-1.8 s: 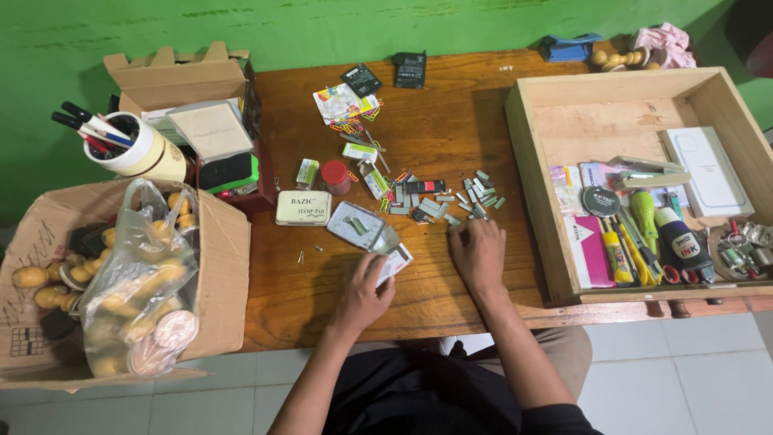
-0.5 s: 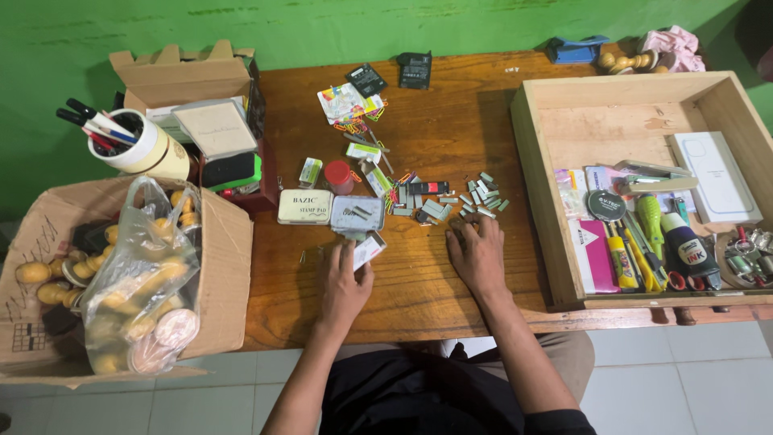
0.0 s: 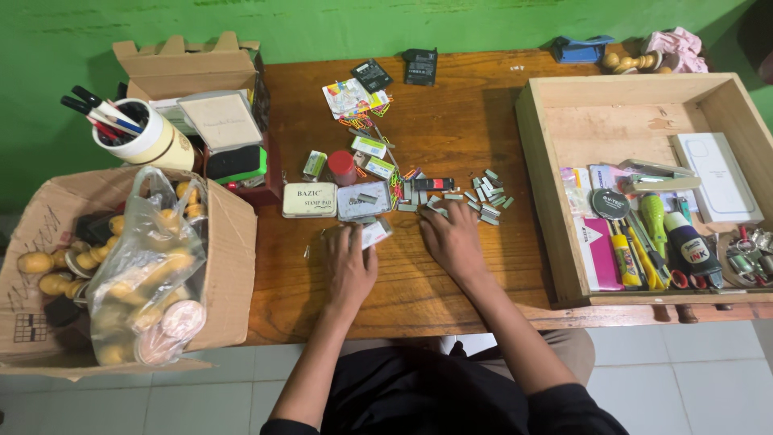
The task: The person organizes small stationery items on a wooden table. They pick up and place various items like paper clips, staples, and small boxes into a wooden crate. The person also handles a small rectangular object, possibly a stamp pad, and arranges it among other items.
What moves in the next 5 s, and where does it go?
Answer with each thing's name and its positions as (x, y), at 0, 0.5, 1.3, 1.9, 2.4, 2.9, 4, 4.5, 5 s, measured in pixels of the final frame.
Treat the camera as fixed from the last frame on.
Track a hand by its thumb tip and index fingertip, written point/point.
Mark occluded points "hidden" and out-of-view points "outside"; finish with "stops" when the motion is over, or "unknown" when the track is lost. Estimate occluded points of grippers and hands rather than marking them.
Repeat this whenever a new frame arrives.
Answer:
small white staple box: (374, 233) (391, 243) (398, 239) (408, 247) (409, 252) (407, 249) (423, 235) (423, 227) (420, 228)
strip of staples: hidden (407, 210) (405, 214) (413, 215) (420, 221) stops
left hand: (372, 247)/(358, 226) (403, 255)/(385, 231) (415, 247)/(400, 229) (423, 257)/(413, 240) (415, 253)/(413, 240) (414, 252)/(411, 237) (424, 238)/(423, 229) (418, 228)/(412, 228) (413, 224)/(416, 221)
right hand: (424, 225)/(425, 212) (427, 211)/(428, 200) (411, 222)/(413, 206) (419, 222)/(417, 210) (424, 229)/(425, 218) (411, 243)/(406, 232) (436, 226)/(440, 224) (434, 239)/(426, 226) (425, 240)/(432, 232)

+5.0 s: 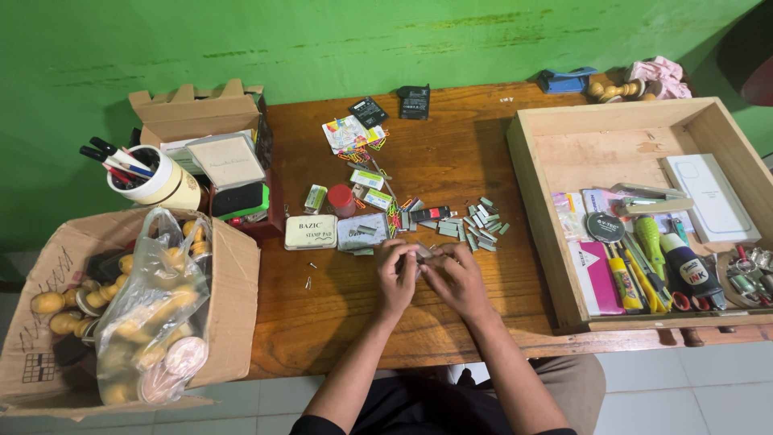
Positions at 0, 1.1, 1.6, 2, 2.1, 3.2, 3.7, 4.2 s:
small white staple box: (418, 257) (414, 271) (408, 272) (408, 276) (409, 275) (417, 278) (408, 274) (412, 273)
strip of staples: (421, 250) (421, 250) (419, 249) hidden hidden (431, 262) (432, 261) (437, 263)
left hand: (410, 253)/(413, 250) (420, 289)/(406, 250) (413, 289)/(404, 256) (412, 291)/(407, 262) (417, 292)/(407, 264) (429, 277)/(422, 266) (429, 285)/(414, 265) (418, 286)/(409, 268)
right hand: (423, 269)/(429, 261) (427, 275)/(425, 269) (428, 254)/(426, 244) (423, 253)/(424, 238) (425, 256)/(422, 244) (438, 265)/(438, 256) (440, 264)/(437, 254) (445, 261)/(444, 253)

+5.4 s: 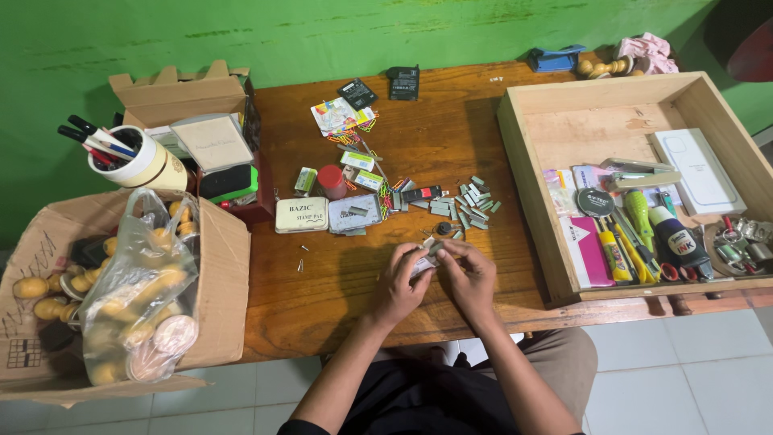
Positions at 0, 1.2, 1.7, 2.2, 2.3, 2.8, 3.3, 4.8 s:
left hand: (432, 272)/(423, 249) (430, 267)/(431, 256) (431, 272)/(431, 253) (431, 273)/(435, 260) (429, 274)/(435, 262) (425, 271)/(426, 257) (421, 267)/(420, 257) (427, 277)/(429, 261)
right hand: (442, 253)/(444, 243) (438, 267)/(438, 259) (439, 273)/(441, 266) (438, 272)/(445, 259) (437, 270)/(446, 256) (427, 285)/(447, 261) (428, 278)/(435, 264) (416, 287)/(429, 273)

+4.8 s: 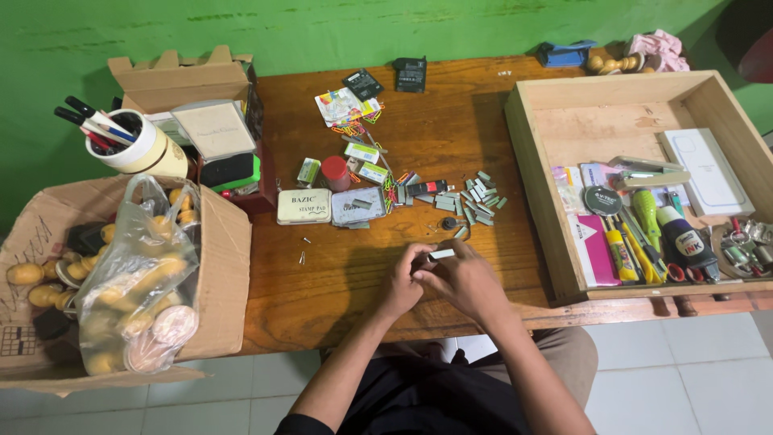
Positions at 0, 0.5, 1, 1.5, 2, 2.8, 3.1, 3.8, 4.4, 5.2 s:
small white staple box: (437, 256) (434, 248) (433, 250) (420, 243) (408, 239) (413, 237) stops
strip of staples: (461, 231) (461, 231) (461, 231) hidden hidden hidden hidden (448, 211) (442, 232) (435, 229)
left hand: (428, 268)/(430, 252) (431, 256)/(430, 237) (432, 257)/(425, 235) (413, 247)/(414, 229) (401, 242)/(403, 224) (406, 244)/(409, 227) stops
right hand: (417, 277)/(431, 264) (439, 256)/(443, 242) (447, 255)/(448, 240) (467, 237)/(460, 230) (464, 217)/(463, 210) (442, 212)/(443, 206) (442, 216)/(438, 205) (449, 223)/(449, 197) (441, 237)/(437, 220) (440, 238)/(442, 216)

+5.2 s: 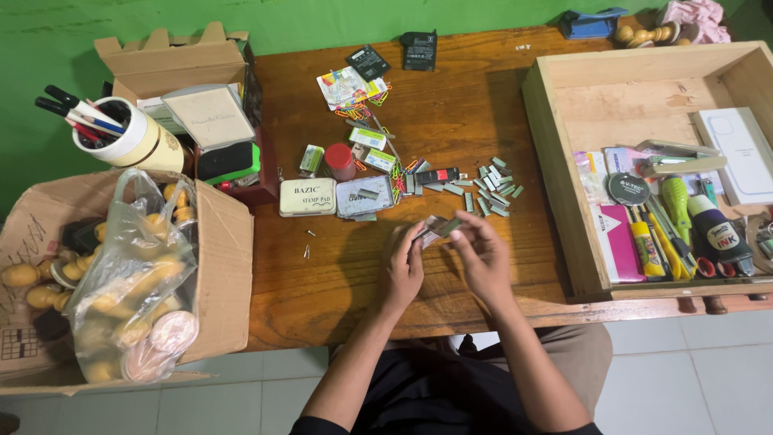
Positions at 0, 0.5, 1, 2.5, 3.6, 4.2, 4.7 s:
small white staple box: (429, 233) (430, 235) (434, 239) (445, 251) (444, 240) (444, 239) (446, 233)
left hand: (419, 240)/(422, 221) (424, 242)/(427, 224) (427, 246)/(431, 229) (432, 252)/(446, 238) (431, 245)/(436, 239) (441, 252)/(448, 238) (435, 255)/(447, 230)
right hand: (453, 235)/(455, 212) (447, 236)/(449, 215) (444, 243)/(444, 223) (438, 256)/(456, 221) (454, 242)/(464, 241) (458, 235)/(453, 232) (441, 257)/(463, 235)

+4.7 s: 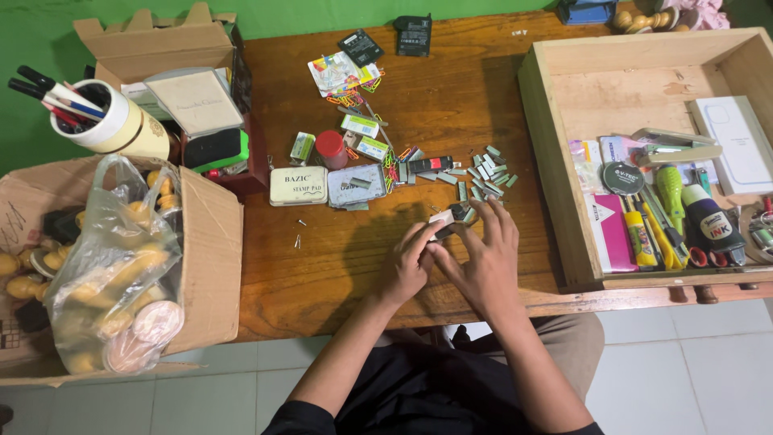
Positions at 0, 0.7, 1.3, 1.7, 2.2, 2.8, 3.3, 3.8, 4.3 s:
left hand: (429, 246)/(440, 220) (425, 241)/(436, 220) (434, 248)/(438, 222) (429, 250)/(439, 227) (422, 238)/(424, 218) (425, 249)/(436, 225) (426, 239)/(416, 216) (433, 246)/(433, 227) (431, 243)/(429, 221)
right hand: (434, 247)/(456, 226) (418, 246)/(447, 229) (416, 252)/(440, 239) (413, 262)/(436, 242) (440, 240)/(441, 222) (428, 254)/(428, 240) (439, 233)/(436, 235) (444, 245)/(436, 242) (437, 244)/(436, 240)

